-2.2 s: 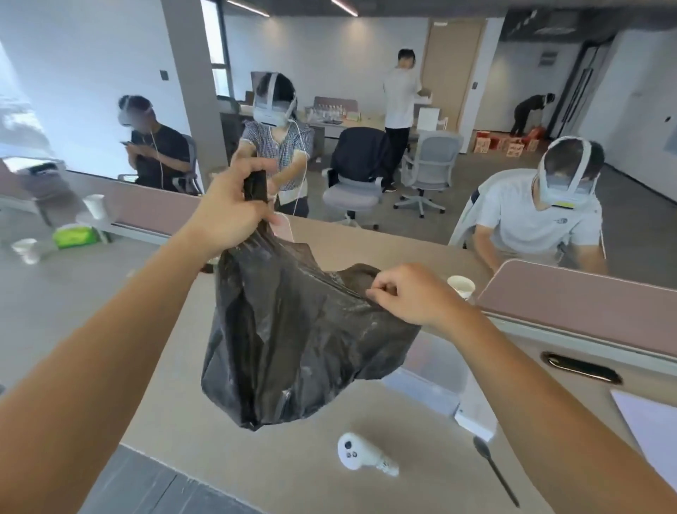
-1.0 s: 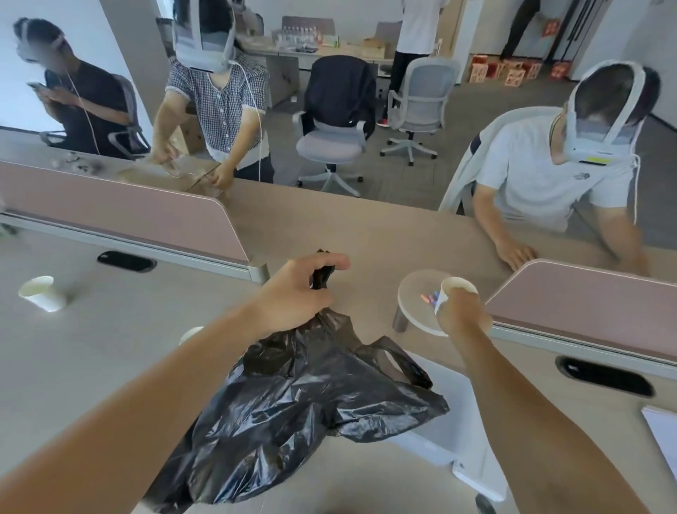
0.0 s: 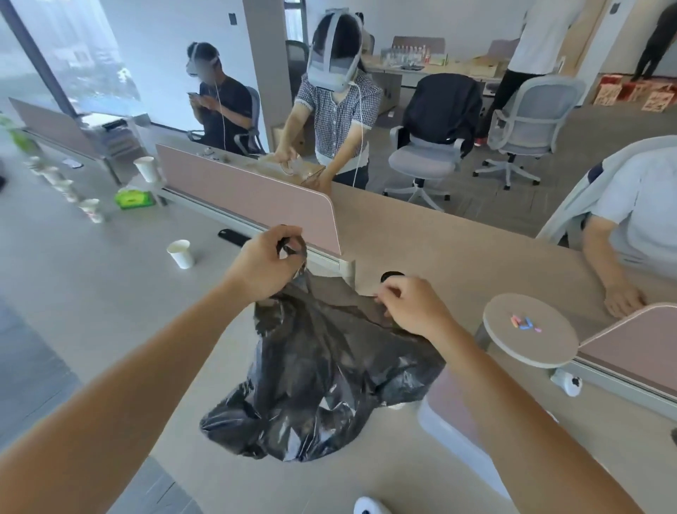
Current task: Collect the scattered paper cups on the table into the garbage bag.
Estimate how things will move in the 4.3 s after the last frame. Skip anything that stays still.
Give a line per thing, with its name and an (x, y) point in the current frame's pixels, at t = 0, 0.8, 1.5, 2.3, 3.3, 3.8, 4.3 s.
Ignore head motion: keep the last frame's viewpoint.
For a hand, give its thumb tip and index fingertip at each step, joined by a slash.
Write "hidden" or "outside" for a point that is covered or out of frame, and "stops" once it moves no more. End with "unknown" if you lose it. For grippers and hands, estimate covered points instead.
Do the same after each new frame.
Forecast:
black plastic garbage bag: (312, 371) (181, 363) (182, 367) (127, 369) (141, 343) (119, 332) (34, 318)
paper cup with red print: hidden (390, 403) (273, 244) hidden hidden hidden hidden
white paper cup: (288, 315) (288, 315) (288, 315) hidden (267, 314) (144, 225) hidden
left hand: (293, 257)/(302, 231) (224, 258)/(231, 238) (188, 291)/(184, 227) (37, 292)/(46, 256) (100, 256)/(109, 251) (69, 240)/(90, 225) outside
right hand: (378, 287)/(375, 303) (381, 384)/(377, 370) (296, 254)/(297, 234) (172, 332)/(177, 300) (283, 322)/(281, 322) (178, 224)/(172, 227) (80, 266)/(97, 284)

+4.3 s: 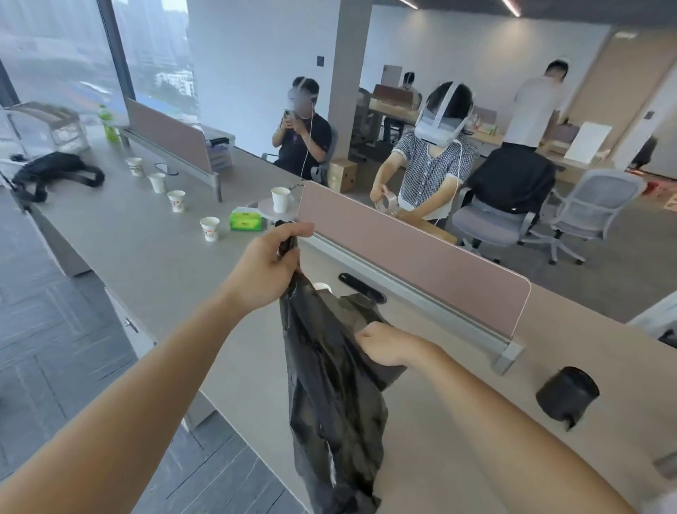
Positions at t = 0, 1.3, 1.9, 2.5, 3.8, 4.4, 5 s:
black plastic garbage bag: (336, 397) (239, 267) (220, 269) (158, 261) (177, 185) (177, 194) (194, 195)
white paper cup: (323, 287) (316, 289) (311, 275) (199, 248) hidden hidden hidden
left hand: (290, 248)/(312, 230) (239, 202)/(246, 199) (214, 202)/(222, 200) (163, 172)/(172, 166) (171, 137)/(179, 133) (178, 161)/(191, 152) (202, 162)/(210, 157)
right hand: (349, 331)/(371, 357) (320, 256)/(315, 264) (319, 270)/(310, 270) (199, 233)/(195, 238) (224, 183)/(229, 194) (226, 176)/(228, 180) (275, 196)/(273, 196)

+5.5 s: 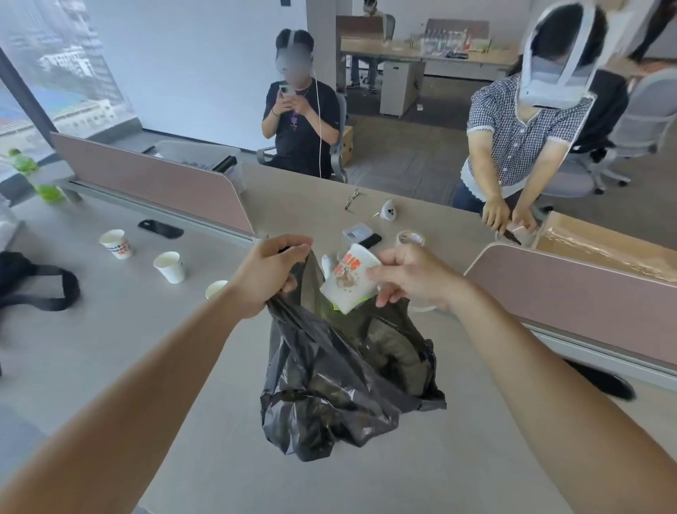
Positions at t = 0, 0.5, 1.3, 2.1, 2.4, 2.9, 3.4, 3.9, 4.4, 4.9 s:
black plastic garbage bag: (338, 376) (250, 378) (9, 404) (41, 393) (45, 394) (48, 395) (34, 393) outside outside outside
paper cup with black lettering: (288, 345) (288, 345) (288, 345) (275, 369) (277, 371) (284, 359) (234, 262) (37, 314) hidden hidden
left hand: (303, 248)/(311, 244) (169, 239)/(185, 227) outside (52, 271)/(64, 252) (40, 273)/(54, 254) (42, 275)/(52, 256) (10, 265)/(23, 246) outside outside outside
right hand: (368, 273)/(366, 281) (322, 342)/(338, 328) (187, 301)/(179, 308) (260, 384)/(260, 384) (264, 376)/(270, 373) (272, 365)/(276, 371) (222, 256)/(222, 271) outside outside/(0, 351) outside

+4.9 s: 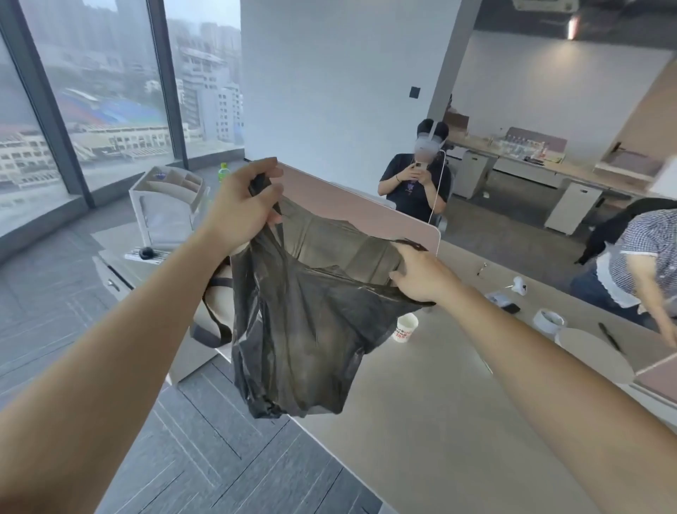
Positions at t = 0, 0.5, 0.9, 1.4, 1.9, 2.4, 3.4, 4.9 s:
black plastic garbage bag: (307, 318) (328, 320) (345, 311) (344, 309) (338, 296) (330, 286) (331, 294) (335, 295)
paper cup with black and orange lettering: (405, 327) (405, 327) (402, 325) (393, 303) (335, 239) (310, 276) hidden hidden
white paper cup: (351, 285) (351, 285) (351, 285) (351, 285) (351, 285) (351, 285) (350, 287) (312, 293)
left hand: (276, 183)/(272, 161) (316, 219)/(322, 214) (333, 235)/(339, 230) (329, 231)/(341, 223) (316, 219)/(339, 192) (309, 221)/(328, 193) (301, 247)/(310, 224) (321, 233)/(320, 214)
right hand: (393, 271)/(392, 242) (406, 253)/(399, 256) (406, 323)/(408, 324) (407, 298)/(405, 302) (360, 228)/(363, 230) (324, 270)/(324, 276) (361, 280)/(356, 280) (327, 269)/(326, 275)

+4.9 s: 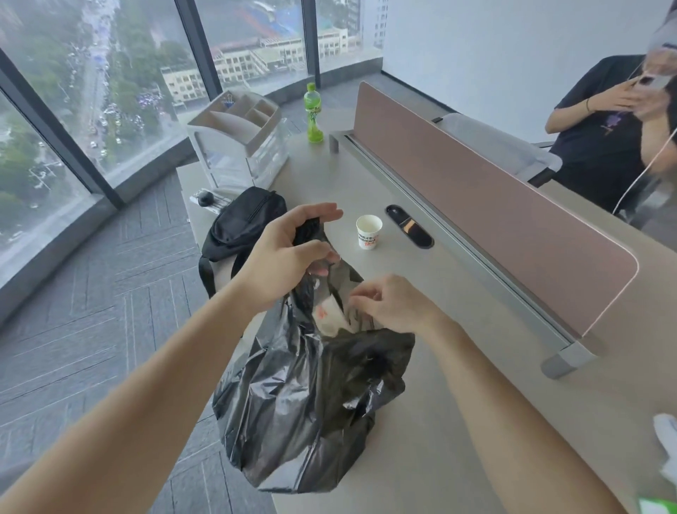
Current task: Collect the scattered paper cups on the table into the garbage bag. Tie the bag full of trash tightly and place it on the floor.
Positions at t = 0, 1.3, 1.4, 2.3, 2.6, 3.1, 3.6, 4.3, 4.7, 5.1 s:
black plastic garbage bag: (312, 387) (313, 329) (313, 335) (252, 399) (250, 400) (274, 397) (267, 372) (269, 436) outside hidden
paper cup with black and orange lettering: (368, 231) (364, 229) (360, 220) (290, 302) hidden hidden hidden hidden hidden hidden
left hand: (327, 249)/(336, 209) (315, 219)/(326, 192) (317, 219)/(328, 194) (225, 197)/(278, 181) (210, 252)/(232, 186) (240, 308)/(211, 253) (294, 263)/(265, 268) (256, 252)/(278, 254) (229, 383)/(197, 430) unknown
right hand: (349, 299)/(349, 305) (364, 239)/(371, 248) (361, 228)/(368, 240) (285, 310)/(285, 311) (343, 291)/(361, 262) (349, 298)/(339, 302) (332, 274)/(324, 268) (357, 374)/(378, 401) unknown

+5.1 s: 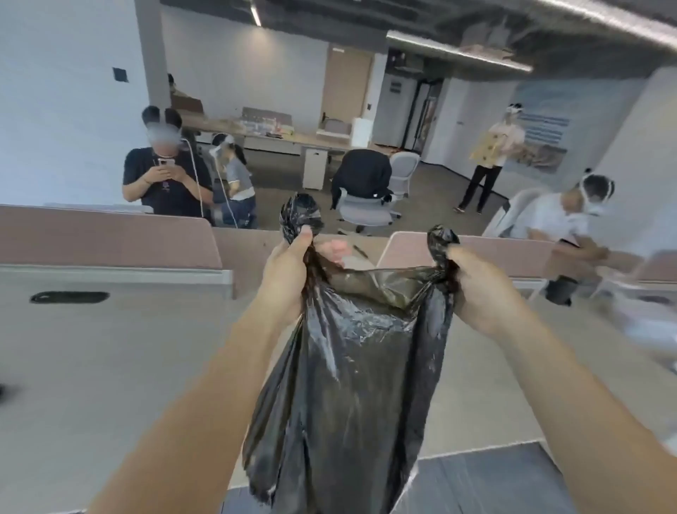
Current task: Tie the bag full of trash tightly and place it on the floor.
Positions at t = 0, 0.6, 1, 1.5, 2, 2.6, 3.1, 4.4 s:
black plastic garbage bag: (349, 382) outside outside outside outside outside outside outside
left hand: (309, 229)/(338, 246) outside outside outside outside outside outside outside
right hand: (426, 248)/(425, 252) outside outside outside outside outside outside outside

